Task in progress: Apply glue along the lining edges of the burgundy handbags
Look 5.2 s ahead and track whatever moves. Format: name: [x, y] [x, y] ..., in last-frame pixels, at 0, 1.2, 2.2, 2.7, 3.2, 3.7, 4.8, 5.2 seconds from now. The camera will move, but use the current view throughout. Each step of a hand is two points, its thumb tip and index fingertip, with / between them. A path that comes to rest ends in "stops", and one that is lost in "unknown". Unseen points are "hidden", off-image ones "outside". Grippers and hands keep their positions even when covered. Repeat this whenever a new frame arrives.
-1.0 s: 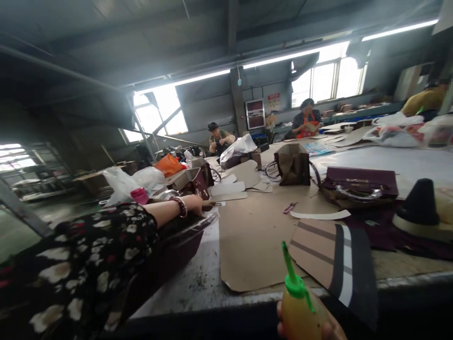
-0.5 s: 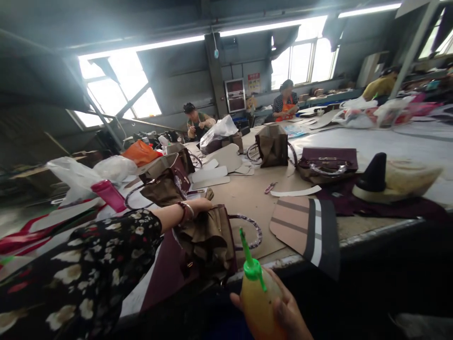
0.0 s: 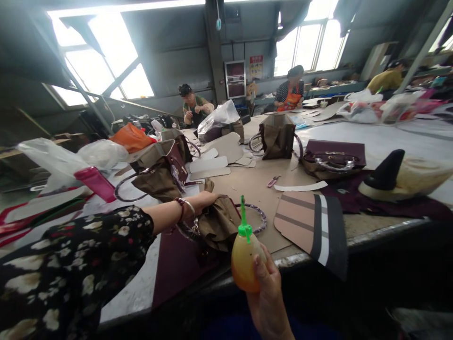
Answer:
glue bottle with green nozzle: [247, 259] [264, 212] [304, 262] [306, 259] [300, 243] [297, 244] [293, 256] [292, 258]
burgundy handbag with olive lining: hidden hidden [214, 238] [222, 237] [227, 233] [227, 235] stops
right hand: [255, 253]/[250, 238] [272, 205]/[266, 201] [299, 258]/[301, 248] [301, 262]/[301, 247] [295, 248]/[291, 235] [293, 244]/[288, 236] [289, 260]/[282, 249] unknown

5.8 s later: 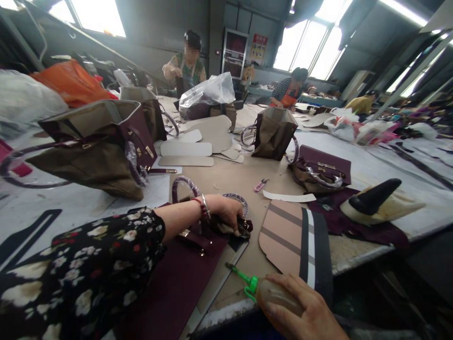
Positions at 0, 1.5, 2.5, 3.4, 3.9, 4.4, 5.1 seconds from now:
glue bottle with green nozzle: [276, 297] [275, 330] [266, 304] [274, 289] [276, 287] [267, 293] [267, 298]
burgundy handbag with olive lining: [197, 263] [180, 244] [187, 246] [190, 256] [183, 257] [183, 258] [175, 269]
left hand: [237, 237]/[238, 230] [230, 202]/[227, 201] [232, 212]/[236, 208] [219, 238]/[240, 214] [213, 253]/[233, 225] [211, 254]/[232, 231] [188, 279]/[222, 253]
right hand: [272, 303]/[265, 284] outside/[263, 305] [260, 312]/[256, 285] [268, 296]/[267, 269] [271, 287]/[270, 265] [263, 297]/[260, 273] [266, 302]/[261, 276]

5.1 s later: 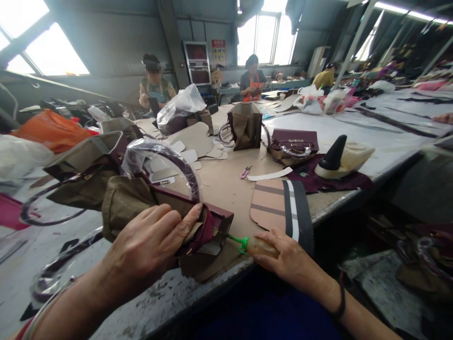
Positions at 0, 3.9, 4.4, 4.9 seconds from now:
glue bottle with green nozzle: [260, 249] [248, 273] [238, 303] [229, 326]
burgundy handbag with olive lining: [173, 225] hidden [165, 253] [169, 252]
right hand: [259, 252]/[254, 236] [243, 288]/[239, 269] [234, 316]/[228, 290] outside/[219, 308]

